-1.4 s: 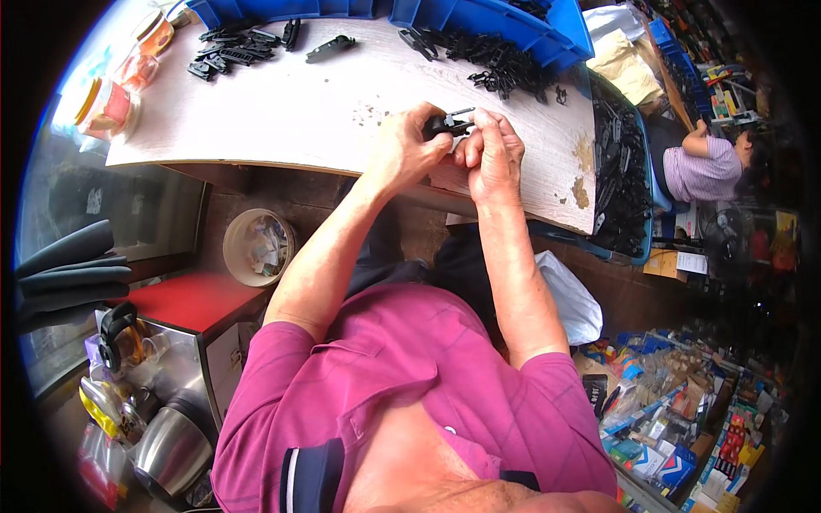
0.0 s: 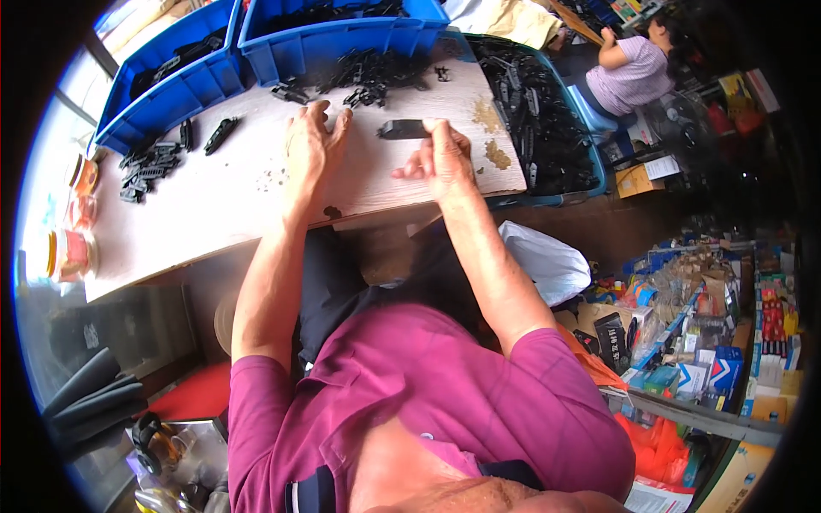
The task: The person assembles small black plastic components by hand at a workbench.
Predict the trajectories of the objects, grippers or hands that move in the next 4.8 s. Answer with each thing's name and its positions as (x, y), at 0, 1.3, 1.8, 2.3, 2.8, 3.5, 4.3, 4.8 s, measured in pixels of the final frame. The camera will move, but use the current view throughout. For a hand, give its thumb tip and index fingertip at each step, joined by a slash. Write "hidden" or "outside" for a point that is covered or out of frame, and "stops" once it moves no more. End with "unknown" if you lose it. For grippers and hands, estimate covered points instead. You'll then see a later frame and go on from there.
black plastic housing: (221, 135) (221, 135) (221, 135) (221, 135) (221, 135) (268, 146) (341, 162) (293, 164)
small black plastic clip: hidden (381, 151) (359, 154) (355, 159) (357, 154) (368, 152) (359, 153) hidden
left hand: (348, 111)/(329, 107) (388, 156)/(381, 148) (369, 160)/(361, 149) (368, 166)/(357, 153) (359, 156)/(339, 139) (268, 154)/(262, 139) (352, 174)/(352, 157) (303, 158)/(302, 153)
right hand: (433, 115)/(432, 147) (393, 140)/(395, 145) (373, 144)/(374, 146) (368, 146)/(372, 150) (370, 146)/(372, 152) (381, 141)/(381, 147) (368, 142)/(373, 148) (349, 124)/(354, 128)

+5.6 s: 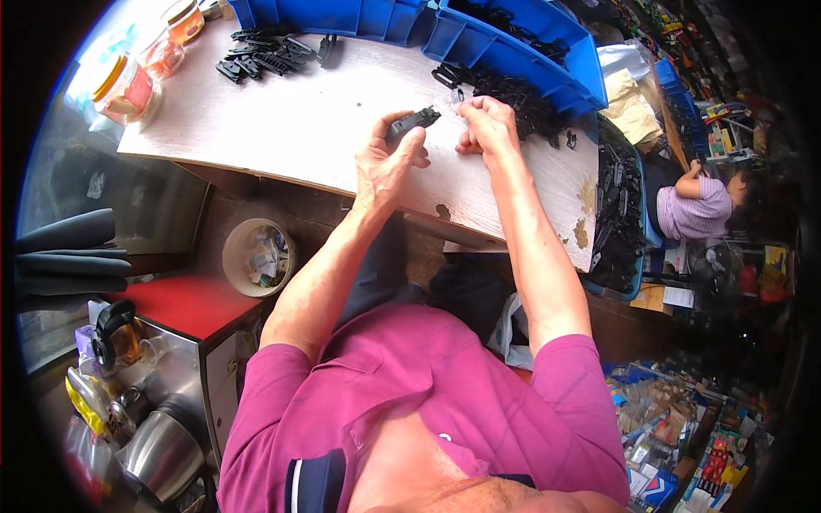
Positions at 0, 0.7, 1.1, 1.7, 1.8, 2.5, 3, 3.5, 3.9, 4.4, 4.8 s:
black plastic housing: (413, 123) (431, 128) (444, 148) (450, 164) (451, 161) (485, 173) hidden hidden hidden hidden hidden
small black plastic clip: (571, 139) (571, 139) (571, 139) (571, 139) (571, 139) (571, 139) (571, 139) (572, 138) (575, 145) (501, 177) (480, 166)
black slotted plastic lever: (457, 96) (446, 152) (475, 149) (463, 159) (461, 154) hidden hidden hidden hidden hidden hidden
left hand: (422, 131)/(414, 115) (442, 135)/(434, 117) (447, 157)/(445, 139) (458, 171)/(459, 162) (463, 166)/(458, 159) (476, 168)/(473, 161) (475, 184)/(472, 177) (476, 185)/(472, 180) (484, 183)/(481, 174) (496, 167)/(496, 163) (438, 110)/(422, 99)
right hand: (459, 106)/(460, 110) (458, 151)/(456, 162) (494, 143)/(490, 161) (478, 153)/(476, 165) (477, 150)/(474, 163) (510, 162)/(490, 176) (635, 175)/(619, 177) (564, 139)/(565, 144) (571, 144)/(569, 150) (510, 166)/(500, 172) (496, 164)/(494, 169)

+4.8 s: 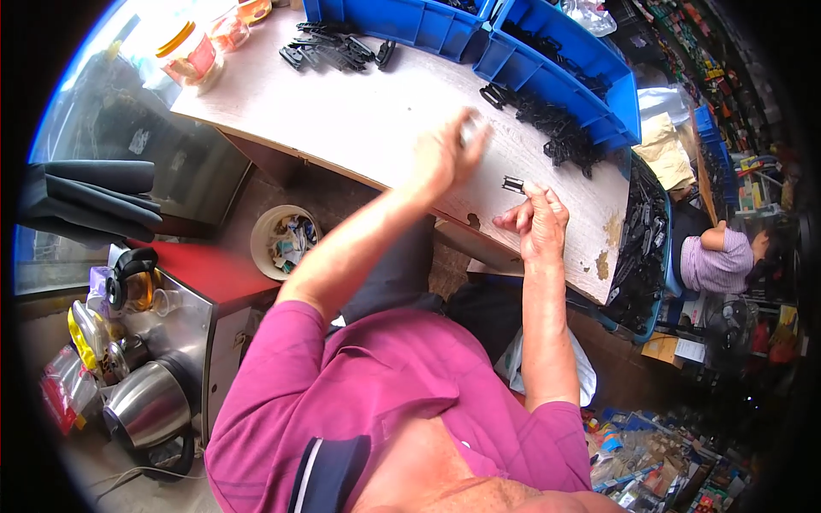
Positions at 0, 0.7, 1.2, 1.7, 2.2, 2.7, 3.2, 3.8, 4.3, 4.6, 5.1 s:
black plastic housing: hidden (431, 91) (463, 130) (491, 177) (467, 160) (453, 143) (454, 119) (468, 145) (481, 167) (481, 168) (499, 183)
black slotted plastic lever: hidden hidden hidden (493, 97) (493, 97) (488, 94) (470, 132) (498, 167) (499, 158) (498, 159) hidden
left hand: (480, 126)/(467, 115) (419, 105)/(430, 98) (458, 143)/(457, 128) (494, 190)/(499, 170) (475, 160)/(474, 156) (464, 153)/(457, 136) (461, 128)/(455, 115) (474, 154)/(470, 136) (484, 179)/(483, 166) (488, 162)/(483, 165) (501, 175)/(499, 178)
right hand: (529, 185)/(526, 190) (530, 185)/(526, 194) (538, 182)/(535, 196) (524, 176)/(522, 185) (509, 160)/(512, 166) (489, 107)/(495, 106) (473, 143)/(473, 146) (512, 161)/(509, 162) (513, 163)/(508, 163) (511, 164)/(506, 171) (527, 177)/(505, 190)

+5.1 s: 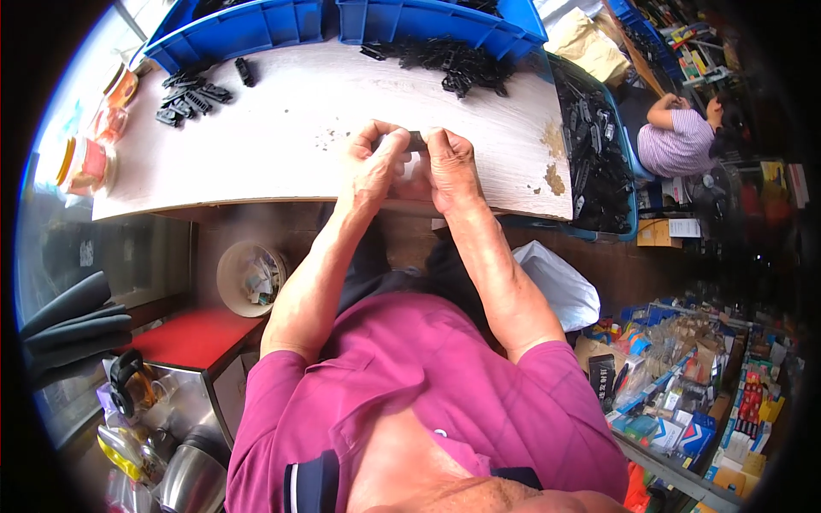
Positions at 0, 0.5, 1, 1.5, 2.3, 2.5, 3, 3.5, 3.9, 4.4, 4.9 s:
black plastic housing: (404, 141) (565, 103) hidden hidden hidden hidden hidden hidden hidden hidden hidden
black plastic housing: (245, 72) (245, 72) (245, 72) (245, 72) (245, 72) (245, 72) (304, 74) (356, 114) (397, 138) (412, 146) (421, 147)
small black plastic clip: hidden hidden (498, 90) (492, 108) (446, 137) (447, 139) (449, 140) (445, 132) (419, 134) (431, 144) hidden
left hand: (402, 133)/(403, 136) (424, 149)/(421, 145) (423, 149)/(420, 149) (426, 129)/(422, 125) (438, 136)/(439, 127) (374, 121)/(373, 91) (295, 80)/(297, 68) (364, 120)/(360, 107) (401, 151)/(406, 131) (409, 157)/(413, 137) (420, 145)/(420, 138)
right hand: (431, 123)/(414, 145) (583, 115)/(565, 122) (498, 93)/(508, 96) (498, 116)/(500, 121) (456, 133)/(456, 143) (462, 136)/(464, 143) (465, 136)/(464, 144) (464, 130)/(464, 139) (442, 128)/(443, 135) (444, 132)/(450, 141) (436, 137)/(440, 146)

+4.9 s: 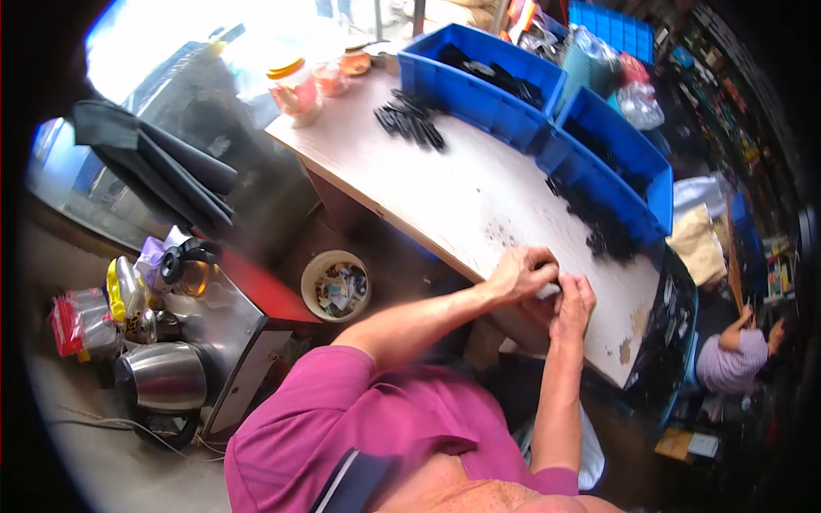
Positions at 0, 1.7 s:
black plastic housing: (552, 273) (502, 213)
left hand: (552, 271)/(552, 266) (508, 224)/(505, 208)
right hand: (564, 271)/(563, 279) (546, 205)/(551, 204)

